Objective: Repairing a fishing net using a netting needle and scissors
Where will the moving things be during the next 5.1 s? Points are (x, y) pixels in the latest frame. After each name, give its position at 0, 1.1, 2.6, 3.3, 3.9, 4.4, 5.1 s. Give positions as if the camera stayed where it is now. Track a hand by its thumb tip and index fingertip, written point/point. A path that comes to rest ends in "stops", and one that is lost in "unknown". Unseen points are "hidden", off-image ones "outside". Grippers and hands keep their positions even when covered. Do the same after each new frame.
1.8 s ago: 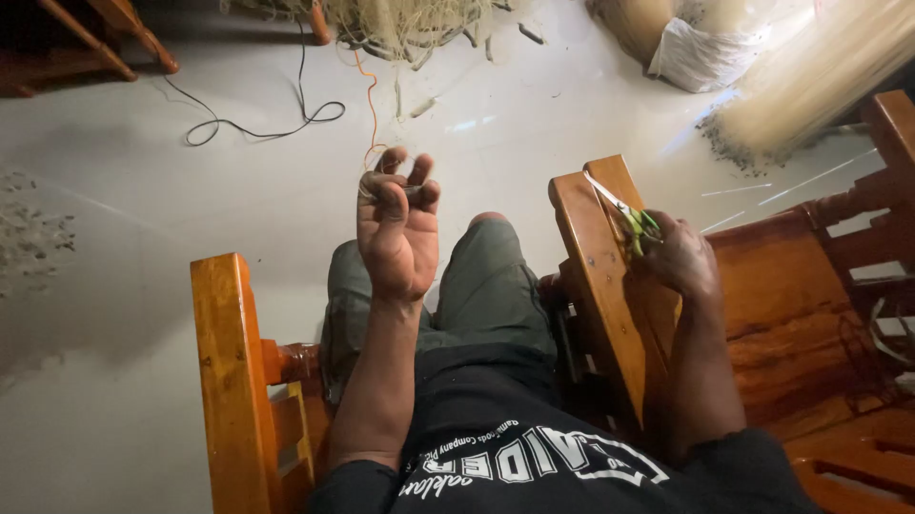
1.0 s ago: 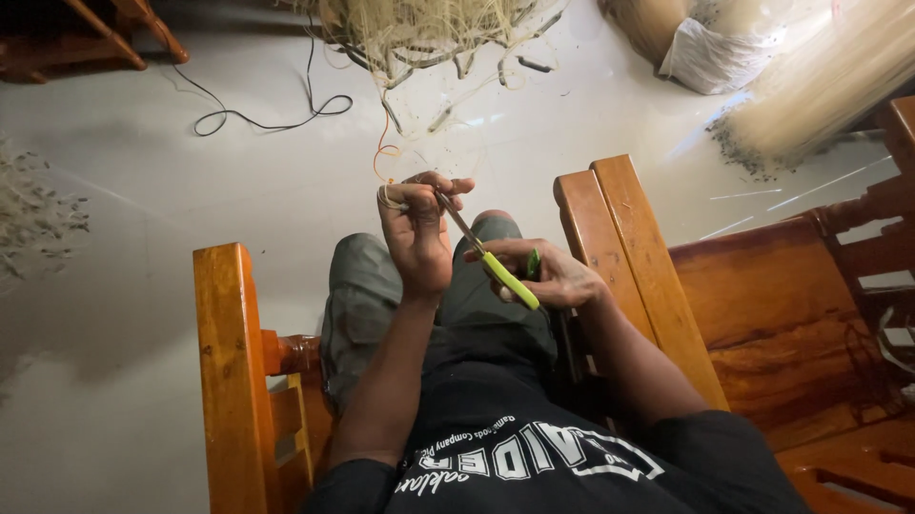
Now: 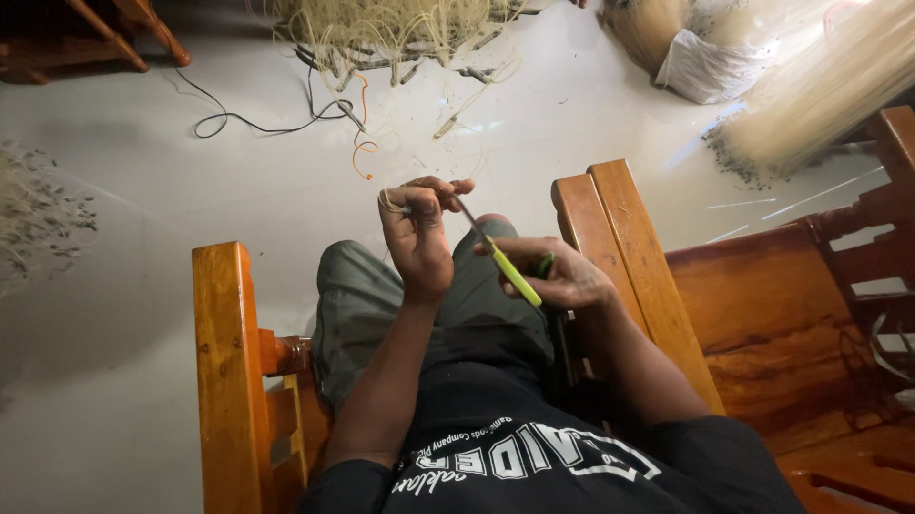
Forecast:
green-handled scissors: (496, 253) (618, 142) (518, 203) (511, 192) (515, 194) (514, 198) (531, 182)
green netting needle: (545, 266) (583, 196) (566, 227) (558, 217) (562, 219) (560, 223) (576, 205)
fishing net with metal sinkers: (400, 203) (413, 156) (385, 200) (391, 203) (394, 206) (396, 212) (373, 207)
left hand: (429, 197)/(430, 200) (407, 152)/(409, 146) (411, 215)/(403, 210) (417, 223)/(402, 219) (422, 227)/(407, 222) (429, 232)/(415, 229) (381, 220)/(359, 213)
right hand: (509, 287)/(483, 245) (539, 169)/(571, 130) (550, 234)/(522, 183) (539, 209)/(515, 164) (539, 200)/(518, 164) (538, 201)/(517, 170) (552, 201)/(536, 159)

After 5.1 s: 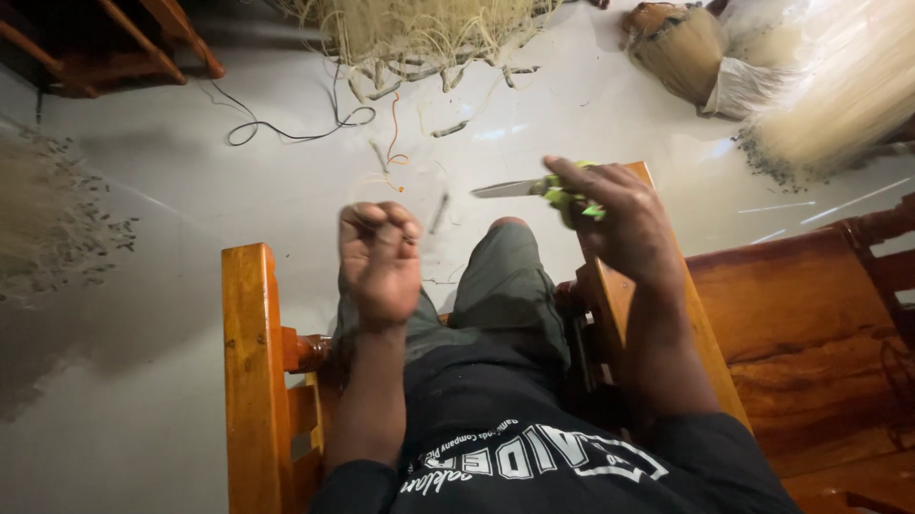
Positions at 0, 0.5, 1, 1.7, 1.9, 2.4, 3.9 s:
green-handled scissors: (542, 187) (596, 171) (611, 228) (567, 251) stops
green netting needle: (590, 210) (633, 187) (641, 248) (634, 217) (528, 188) (377, 259) (473, 218)
fishing net with metal sinkers: (389, 211) (191, 150) (133, 130) (218, 158) (307, 179) (354, 210) (335, 178)
left hand: (397, 224)/(376, 218) (213, 169)/(182, 142) (128, 135)/(117, 133) (225, 170)/(232, 171) (328, 210)/(321, 187) (403, 291)/(365, 218) (366, 220)/(326, 183)
right hand: (566, 205)/(550, 164) (625, 201)/(625, 176) (630, 261)/(641, 228) (623, 202)/(640, 204) (536, 190)/(535, 167) (373, 246)/(358, 220) (537, 207)/(525, 171)

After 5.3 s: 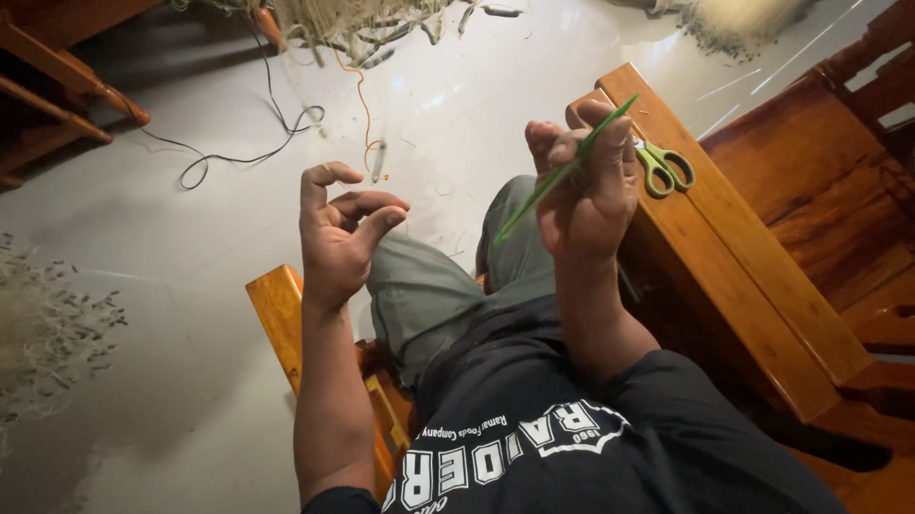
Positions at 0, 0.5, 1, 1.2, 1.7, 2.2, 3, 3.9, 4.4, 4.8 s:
green netting needle: (566, 168) (532, 174) (535, 171) (529, 171) (404, 111) (230, 119) (445, 142) (461, 157) (564, 120) (642, 147)
fishing net with metal sinkers: (365, 174) (404, 173) (401, 174) (397, 174) (362, 181) (231, 191) (365, 187) (355, 187) (310, 192) (305, 195)
left hand: (404, 212)/(354, 178) (447, 217)/(406, 183) (457, 242)/(412, 194) (465, 247)/(411, 196) (423, 213)/(356, 185) (309, 192)/(247, 198) (424, 214)/(372, 205) (421, 223)/(365, 209) (356, 213)/(302, 209) (349, 228)/(295, 208)
right hand: (625, 134)/(592, 104) (576, 129)/(546, 108) (585, 126)/(548, 108) (578, 128)/(543, 109) (548, 134)/(494, 104) (463, 230)/(455, 253) (464, 169)/(450, 118) (480, 131)/(451, 131) (612, 92)/(580, 78) (702, 128)/(653, 111)

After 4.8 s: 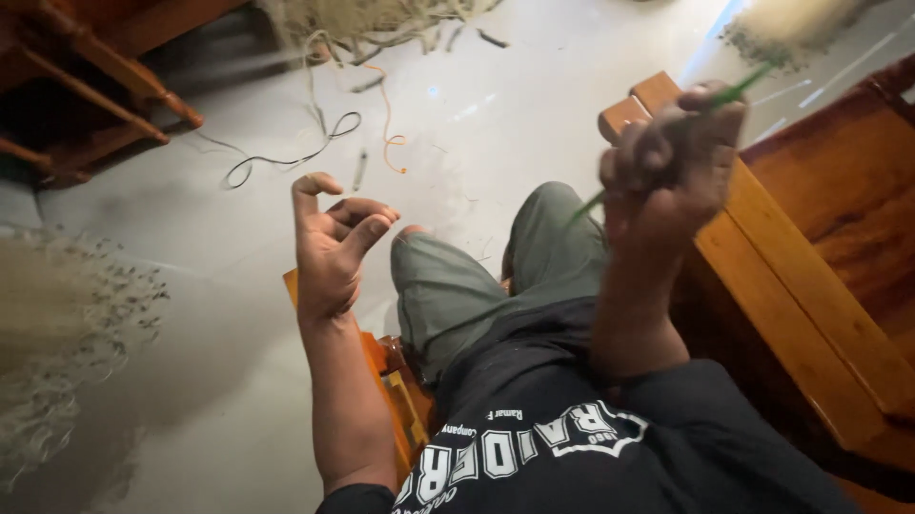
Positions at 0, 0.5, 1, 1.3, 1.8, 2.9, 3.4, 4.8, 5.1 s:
green netting needle: (672, 140) (746, 139) (807, 150) (842, 156) (869, 158) (487, 210) (522, 193) (488, 195) (463, 185)
fishing net with metal sinkers: (346, 183) (342, 183) (339, 183) (338, 184) (328, 182) (378, 187) (327, 243) (330, 220) (377, 216)
left hand: (384, 215)/(336, 195) (379, 217)/(334, 197) (374, 218)/(330, 198) (371, 217)/(327, 197) (362, 215)/(314, 198) (426, 223)/(375, 195) (364, 288)/(334, 233) (349, 219)/(280, 174) (395, 210)/(320, 161)
right hand: (734, 122)/(684, 105) (812, 134)/(754, 104) (911, 139)/(859, 99) outside/(912, 102) outside/(879, 131) (463, 221)/(460, 206) (473, 205)/(474, 197) (446, 208)/(445, 203) (430, 196)/(428, 197)

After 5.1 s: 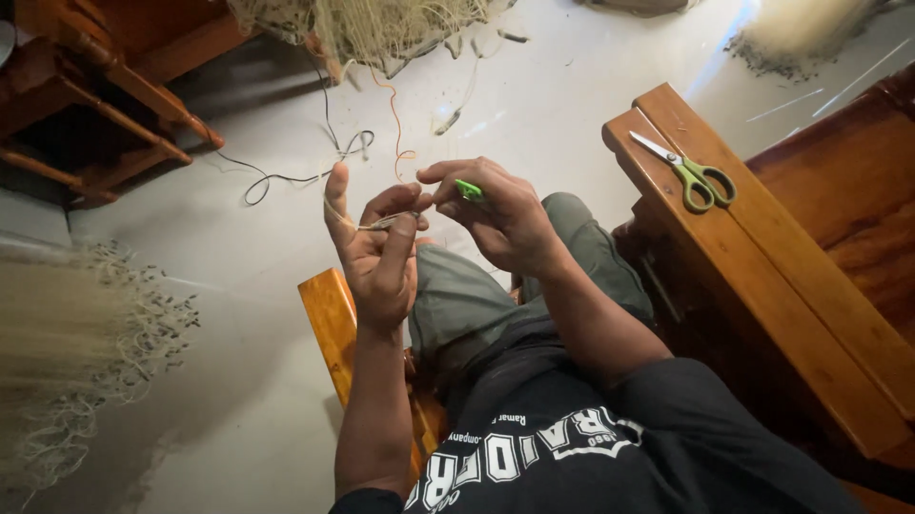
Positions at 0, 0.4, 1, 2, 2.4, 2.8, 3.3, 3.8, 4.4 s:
green netting needle: (469, 190) (508, 204) (499, 209) (503, 216) (470, 196) (490, 174) (441, 189) (458, 382) (439, 217)
fishing net with metal sinkers: (389, 221) (384, 223) (396, 233) (395, 239) (373, 235) stops
left hand: (405, 216)/(335, 171) (416, 216)/(342, 173) (425, 219)/(365, 185) (425, 223)/(365, 195) (409, 217)/(344, 195) (406, 215)/(328, 191) (423, 224)/(355, 199) (401, 213)/(346, 190) (409, 216)/(336, 190)
right hand: (438, 200)/(436, 202) (457, 201)/(458, 193) (451, 211)/(448, 204) (446, 218)/(445, 208) (477, 222)/(440, 173) (444, 182)/(434, 174) (414, 227)/(401, 195) (452, 446)/(447, 437) (455, 219)/(445, 210)

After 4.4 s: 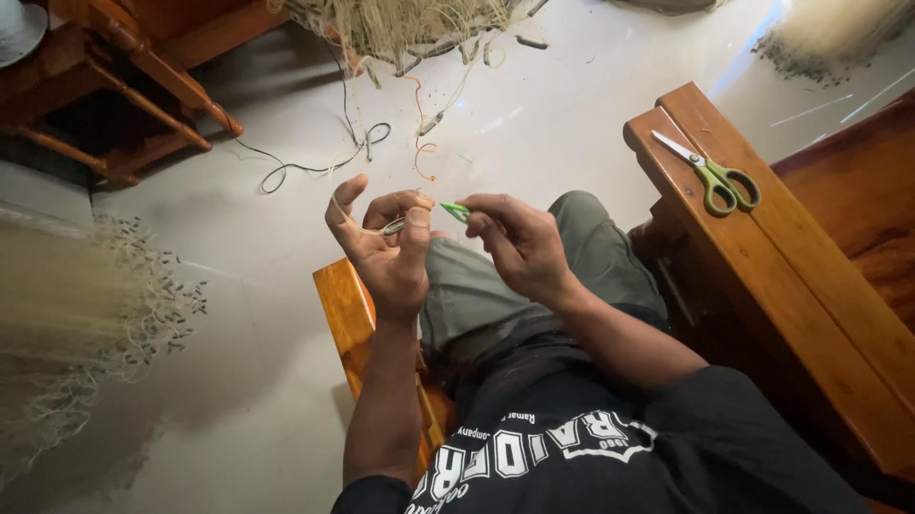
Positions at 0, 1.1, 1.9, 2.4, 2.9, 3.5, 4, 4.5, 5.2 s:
green netting needle: (457, 213) (558, 200) (504, 240) (502, 300) (486, 181) (443, 184) (411, 240) (607, 177) (481, 311)
fishing net with metal sinkers: (390, 224) (388, 215) (413, 221) (407, 200) (370, 195) (374, 202) (377, 205) (347, 197) (349, 199)
left hand: (428, 211)/(357, 182) (416, 202)/(362, 184) (448, 206)/(399, 193) (450, 194)/(391, 176) (370, 191)/(387, 196) (384, 200)/(394, 214) (410, 215)/(411, 206) (360, 195)/(377, 207) (389, 194)/(377, 207)
right hand: (474, 216)/(463, 206) (536, 217)/(521, 197) (494, 246)/(509, 259) (493, 308)/(503, 317) (504, 173)/(484, 144) (435, 187)/(431, 167) (415, 252)/(405, 248) (593, 239)/(586, 194) (480, 328)/(492, 339)

